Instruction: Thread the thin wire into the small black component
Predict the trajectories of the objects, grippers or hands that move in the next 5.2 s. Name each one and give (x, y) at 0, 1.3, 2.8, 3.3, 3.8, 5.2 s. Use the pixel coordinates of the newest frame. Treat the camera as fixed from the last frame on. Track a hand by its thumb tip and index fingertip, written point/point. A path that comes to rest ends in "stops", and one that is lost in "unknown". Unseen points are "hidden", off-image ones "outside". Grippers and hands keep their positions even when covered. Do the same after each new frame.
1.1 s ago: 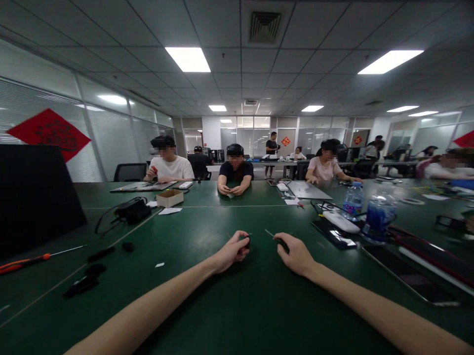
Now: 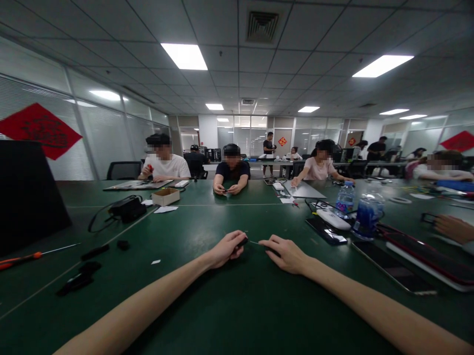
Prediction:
left hand: (245, 234)/(248, 240) (249, 250)/(249, 241) (246, 236)/(249, 248) (248, 240)/(251, 241) (247, 242)/(251, 239) (248, 247)/(251, 245)
right hand: (271, 254)/(261, 242) (270, 254)/(262, 246) (269, 261)/(260, 252) (269, 256)/(262, 249) (270, 253)/(263, 247) (268, 257)/(265, 253)

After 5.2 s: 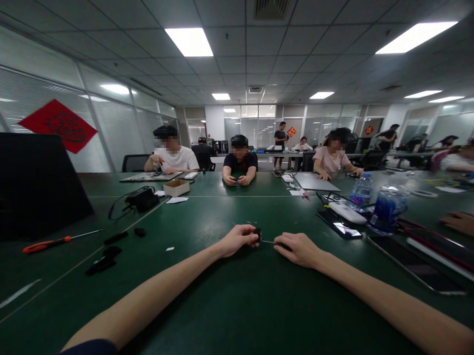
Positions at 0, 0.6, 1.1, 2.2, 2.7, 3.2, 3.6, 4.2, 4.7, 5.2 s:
left hand: (259, 238)/(261, 236) (259, 235)/(260, 235) (257, 235)/(259, 234) (258, 234)/(259, 233) (258, 235)/(257, 230) (257, 245)/(256, 234) (259, 244)/(256, 234) (257, 236)/(258, 234) (253, 230)/(256, 237) (251, 225)/(254, 233)
right hand: (279, 249)/(275, 245) (280, 250)/(273, 244) (279, 249)/(272, 243) (279, 249)/(273, 242) (278, 249)/(273, 243) (278, 249)/(273, 243) (278, 249)/(272, 243) (278, 250)/(271, 243) (273, 251)/(266, 243) (274, 254)/(266, 246)

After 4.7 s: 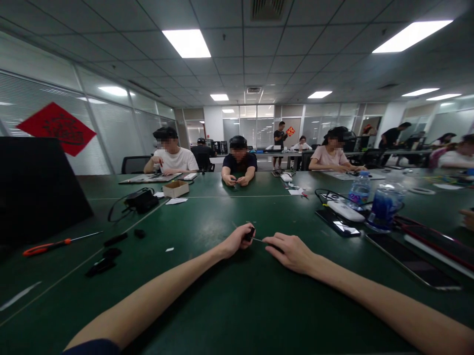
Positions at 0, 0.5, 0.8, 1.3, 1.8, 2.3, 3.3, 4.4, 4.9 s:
thin black-handled screwdriver: (267, 244) (267, 246) (267, 246) (267, 246) (267, 246) (267, 246) (268, 247) (263, 252) (264, 252)
right hand: (271, 250)/(264, 242) (272, 252)/(265, 245) (272, 253)/(265, 245) (272, 253)/(265, 245) (272, 253)/(266, 245) (272, 254)/(265, 245) (272, 254)/(265, 245) (266, 255)/(260, 254) (264, 255)/(260, 258)

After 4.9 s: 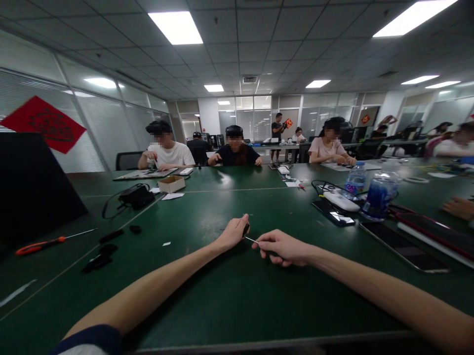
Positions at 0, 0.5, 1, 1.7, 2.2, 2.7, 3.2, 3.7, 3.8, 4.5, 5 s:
small black component: (245, 230) (238, 222) (239, 221) (241, 221) (246, 220) (245, 220) (243, 219) (243, 221) (243, 223) (238, 226) (239, 222)
thin black-handled screwdriver: (259, 244) (251, 235) (253, 226) (267, 227) (265, 229) (265, 228) (264, 227) (262, 230) (260, 232) (254, 238) (255, 238)
left hand: (247, 215)/(248, 235) (234, 209)/(241, 222) (236, 209)/(243, 222) (242, 214)/(248, 217) (246, 216)/(248, 216) (248, 219)/(248, 217) (248, 223)/(246, 215) (245, 216)/(247, 218) (245, 215)/(247, 221) (240, 215)/(244, 223) (238, 211)/(244, 221)
right hand: (259, 246)/(255, 249) (247, 237)/(247, 245) (251, 228)/(247, 227) (269, 233)/(265, 227) (266, 234)/(262, 230) (266, 232)/(263, 228) (265, 231)/(262, 229) (263, 235)/(261, 232) (262, 236)/(259, 233) (257, 243)/(253, 239) (256, 244)/(248, 237)

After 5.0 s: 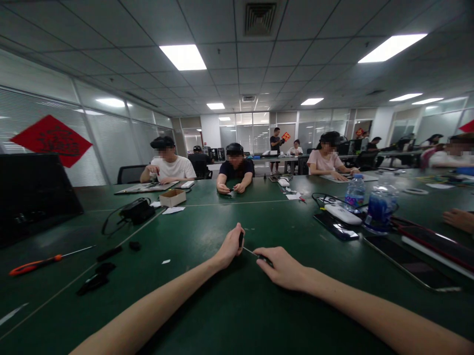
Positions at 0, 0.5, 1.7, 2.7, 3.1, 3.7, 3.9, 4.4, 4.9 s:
thin black-handled screwdriver: (258, 255) (256, 255) (254, 262) (251, 257) (252, 256) (259, 245) (261, 254) stops
right hand: (259, 263)/(250, 255) (260, 260)/(252, 255) (253, 264)/(249, 265) (249, 254)/(246, 261) (250, 254)/(246, 259) (259, 243)/(256, 248) (260, 255)/(258, 262) stops

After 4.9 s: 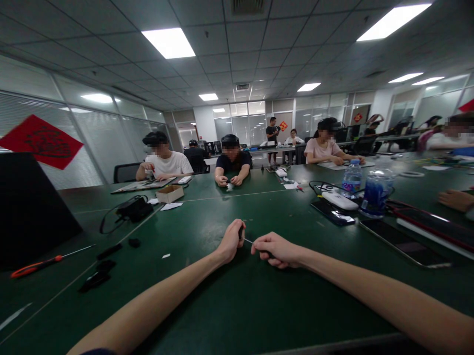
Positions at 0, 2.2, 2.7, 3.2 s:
thin black-handled screwdriver: (257, 246) (272, 218) (281, 213) (270, 223)
left hand: (241, 221)/(245, 228) (238, 220)/(240, 224) (247, 223)/(249, 229) (264, 230)/(258, 228)
right hand: (256, 246)/(254, 253) (271, 216)/(267, 220) (281, 212)/(277, 217) (269, 227)/(267, 228)

